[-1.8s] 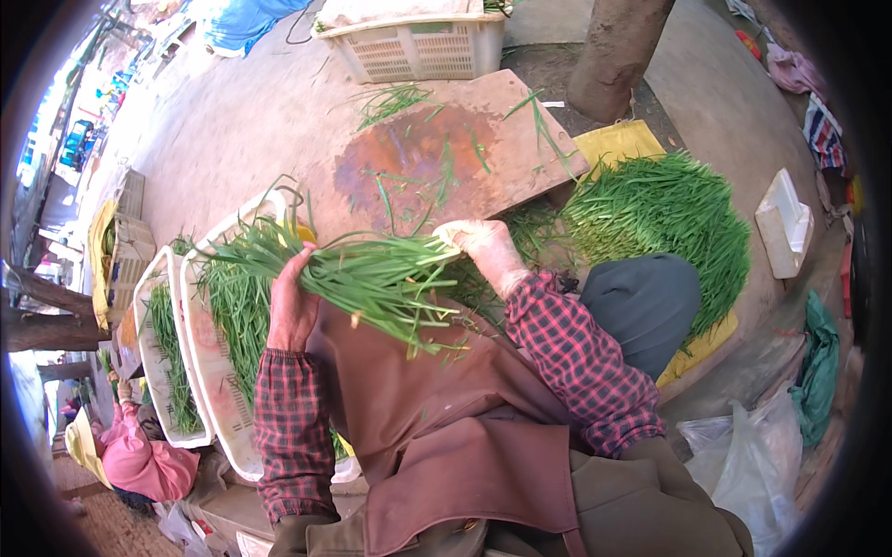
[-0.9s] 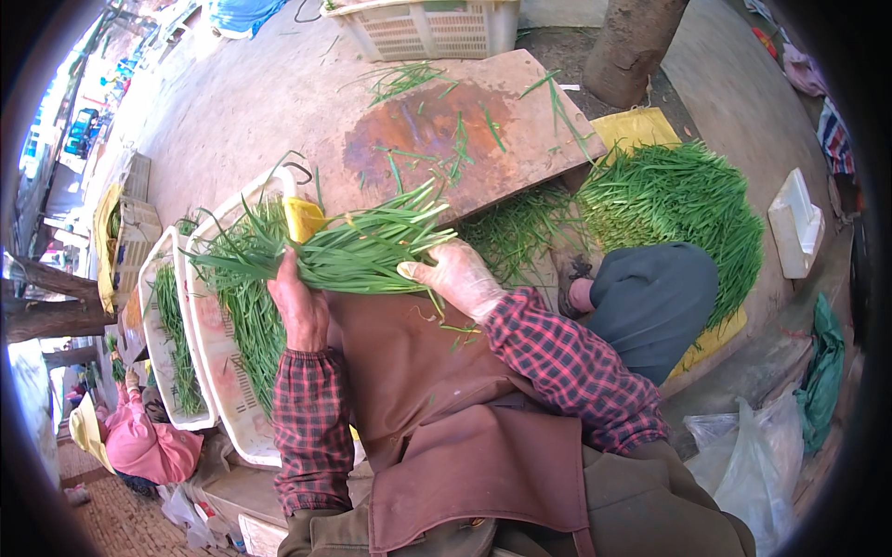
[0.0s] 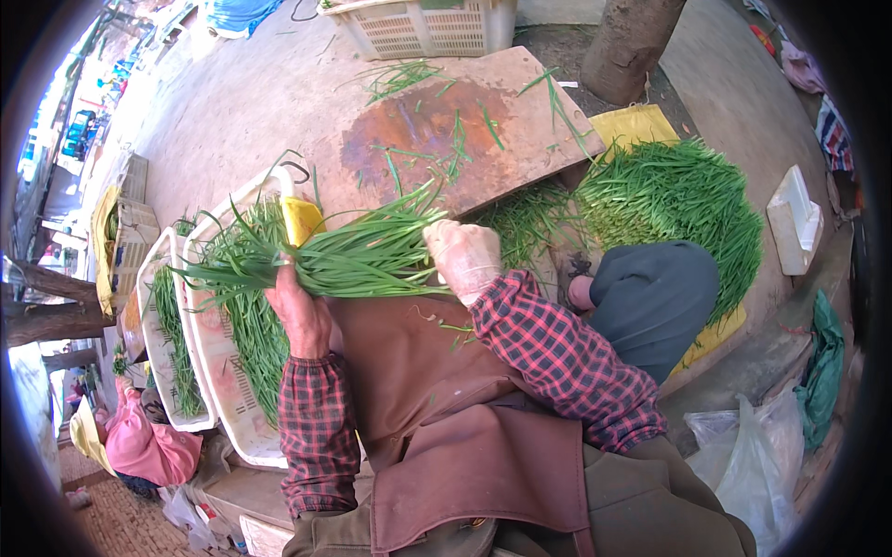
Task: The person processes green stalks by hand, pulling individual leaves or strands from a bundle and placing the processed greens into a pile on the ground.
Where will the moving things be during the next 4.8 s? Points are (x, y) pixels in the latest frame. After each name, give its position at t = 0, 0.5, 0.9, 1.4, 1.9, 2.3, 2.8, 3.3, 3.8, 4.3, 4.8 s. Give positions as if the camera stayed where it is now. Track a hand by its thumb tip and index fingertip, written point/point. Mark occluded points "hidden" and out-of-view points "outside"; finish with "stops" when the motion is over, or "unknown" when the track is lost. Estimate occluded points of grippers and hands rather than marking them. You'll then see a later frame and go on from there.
bunch of green garlic chives: (339, 260) (333, 268) (335, 273) (335, 276) (330, 275) (329, 269) (322, 256) (335, 261) (324, 250) (339, 247) (331, 246)
right hand: (434, 233)/(447, 237) (457, 226)/(453, 221) (470, 232)/(462, 227) (443, 248)/(434, 225) (502, 247)/(502, 254) (454, 264)/(449, 243) (490, 230)/(483, 224) (426, 250)/(416, 239) (453, 251)/(452, 245) (417, 261)/(413, 256) (512, 237)/(515, 220)

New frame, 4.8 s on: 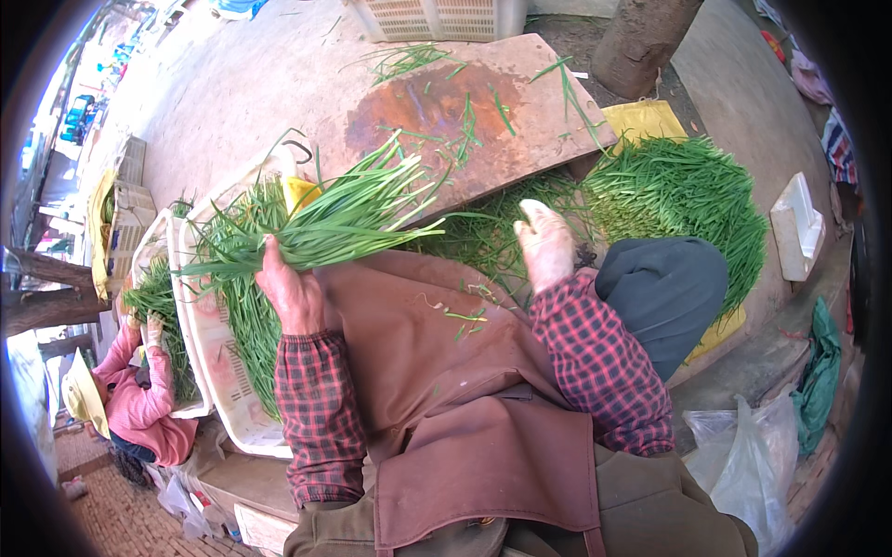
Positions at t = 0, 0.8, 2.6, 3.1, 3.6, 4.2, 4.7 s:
bunch of green garlic chives: (332, 228) (341, 228) (503, 191) (440, 244) (413, 252) (422, 256) (433, 269)
left hand: (270, 237)/(273, 224) (289, 231)/(286, 218) (416, 221)/(409, 200) (450, 314)/(463, 292) (441, 328)/(438, 314) (453, 333)/(439, 307) (460, 340)/(449, 315)
right hand: (521, 224)/(524, 206) (408, 237)/(412, 240) (491, 185)/(475, 173) (452, 261)/(436, 243) (470, 254)/(458, 244) (458, 260)/(455, 264) (454, 253)/(433, 231)

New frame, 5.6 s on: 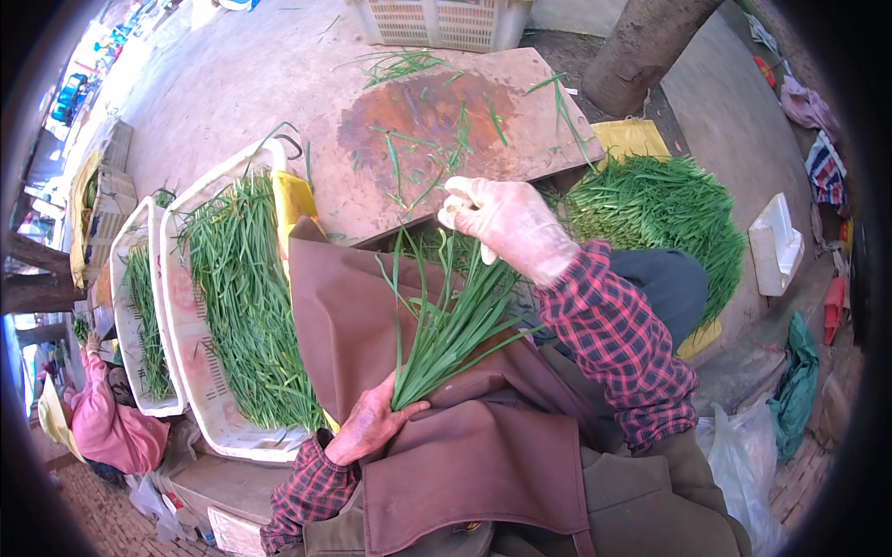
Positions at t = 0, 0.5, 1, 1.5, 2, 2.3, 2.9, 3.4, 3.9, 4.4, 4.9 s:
bunch of green garlic chives: (446, 327) (450, 332) (451, 323) (450, 325) (449, 323) (444, 325) (426, 305) (411, 292) (423, 323) stops
left hand: (426, 405)/(421, 362) (428, 402)/(421, 359) (426, 401)/(414, 360) (426, 401)/(415, 361) (423, 399)/(412, 361) (423, 398)/(413, 358) (377, 379)/(378, 329) (334, 348)/(357, 305) (349, 364)/(377, 332) (346, 363)/(369, 337) (347, 366)/(368, 341)
right hand: (446, 216)/(456, 200) (454, 270)/(452, 271) (479, 211)/(474, 210) (488, 246)/(483, 252) (510, 256)/(496, 250) (454, 302)/(449, 298) (533, 243)/(514, 237) (551, 220)/(543, 204) (462, 284)/(454, 249) (500, 218)/(488, 214) (466, 274)/(466, 251)

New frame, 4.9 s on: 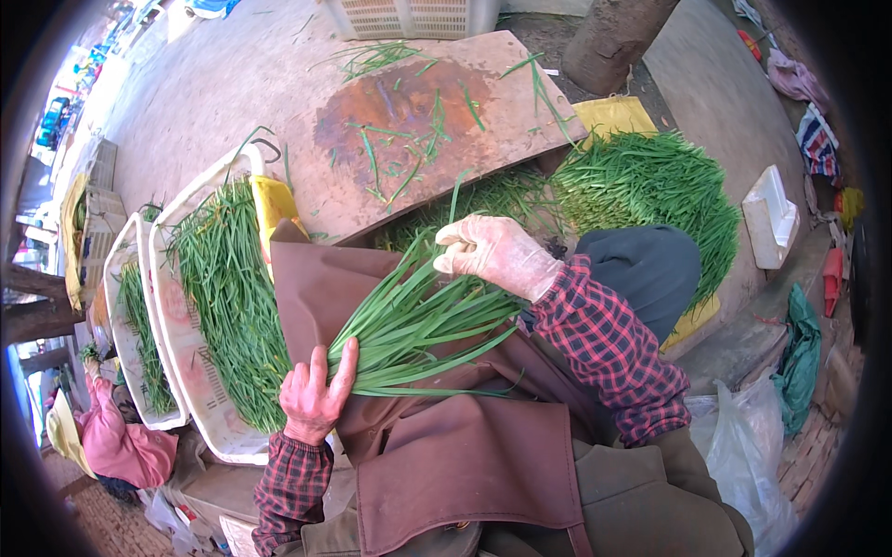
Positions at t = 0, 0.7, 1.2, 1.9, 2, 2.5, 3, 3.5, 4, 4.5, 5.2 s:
bunch of green garlic chives: (408, 317) (404, 319) (400, 325) (389, 313) (389, 313) (386, 319) (380, 324) (374, 315) (379, 318) (368, 309) (370, 310)
left hand: (333, 366)/(352, 340) (331, 373)/(343, 344) (331, 375)/(341, 347) (314, 367)/(322, 339) (313, 368)/(321, 340) (314, 368)/(319, 341) (304, 368)/(306, 352) (298, 369)/(297, 353) (302, 369)/(304, 350) (291, 362)/(290, 341) (291, 365)/(291, 342)
right hand: (444, 265)/(445, 242) (446, 253)/(434, 244) (424, 263)/(425, 254) (460, 268)/(453, 261) (448, 280)/(439, 267) (442, 274)/(430, 274) (447, 263)/(443, 248) (469, 226)/(468, 223) (434, 211)/(428, 222) (480, 222)/(471, 207) (440, 256)/(442, 258)

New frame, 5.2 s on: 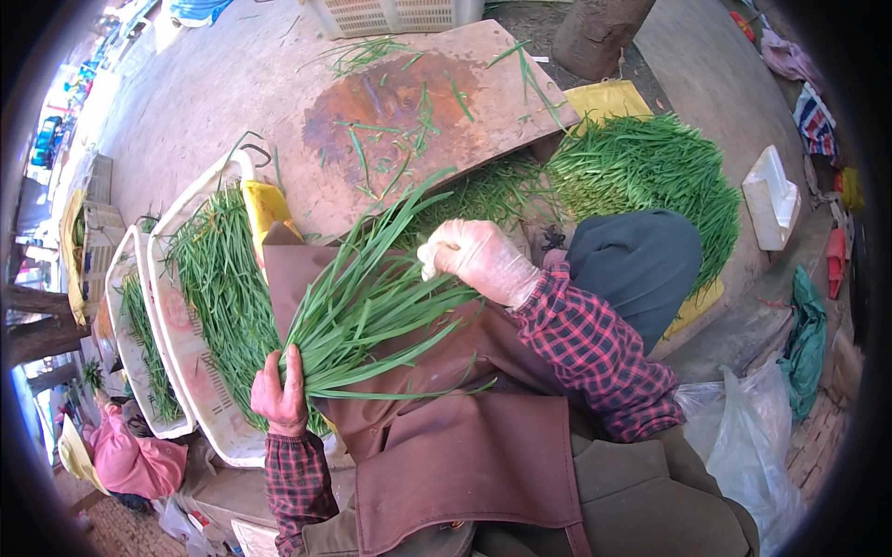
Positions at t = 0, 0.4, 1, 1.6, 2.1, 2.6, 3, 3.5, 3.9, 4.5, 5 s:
bunch of green garlic chives: (365, 309) (359, 302) (385, 311) (405, 318) (391, 316) (387, 317) (384, 319) (383, 314) (393, 316) (390, 315) (398, 320)
left hand: (289, 367)/(288, 345) (285, 363)/(283, 341) (360, 405)/(355, 394) (388, 419)/(384, 408) (381, 414)/(377, 401) (380, 412)/(378, 403) (377, 416)/(375, 405) (377, 416)/(376, 408) (385, 411)/(379, 401) (391, 403)/(383, 399) (381, 417)/(374, 412)
right hand: (430, 252)/(432, 254) (493, 219)/(485, 216) (509, 237)/(499, 234) (472, 261)/(472, 260) (510, 223)/(506, 219) (456, 282)/(457, 289) (488, 237)/(476, 227) (441, 283)/(442, 286) (489, 234)/(487, 236) (404, 311)/(405, 317) (482, 221)/(485, 220)

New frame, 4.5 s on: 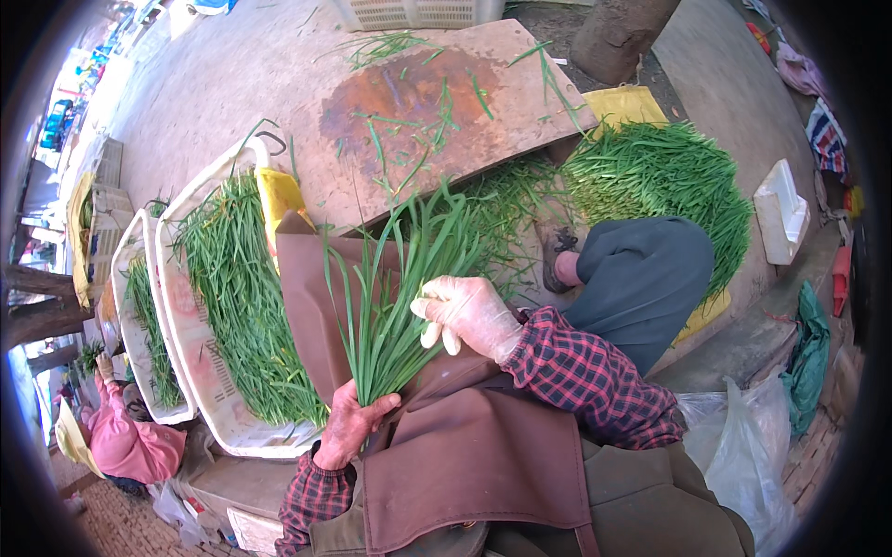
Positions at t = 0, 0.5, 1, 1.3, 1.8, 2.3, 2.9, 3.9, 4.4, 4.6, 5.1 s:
bunch of green garlic chives: (401, 309) (409, 315) (414, 326) (416, 327) (414, 330) (417, 328) (374, 285) (368, 307) (372, 313) (366, 316) (370, 323)
left hand: (399, 399)/(391, 394) (387, 412)/(381, 407) (387, 421)/(385, 403) (383, 423)/(383, 402) (383, 422)/(383, 397) (380, 422)/(383, 396) (299, 355)/(307, 319) (296, 361)/(295, 346) (296, 365)/(295, 352) (293, 370)/(290, 359) (295, 373)/(293, 364)
right hand: (418, 306)/(418, 312) (501, 219)/(503, 219) (490, 196)/(485, 201) (504, 190)/(498, 179) (471, 217)/(466, 221) (457, 222)/(461, 229) (522, 199)/(513, 195) (486, 231)/(478, 223) (473, 247)/(465, 248) (492, 230)/(481, 225) (433, 287)/(433, 285)

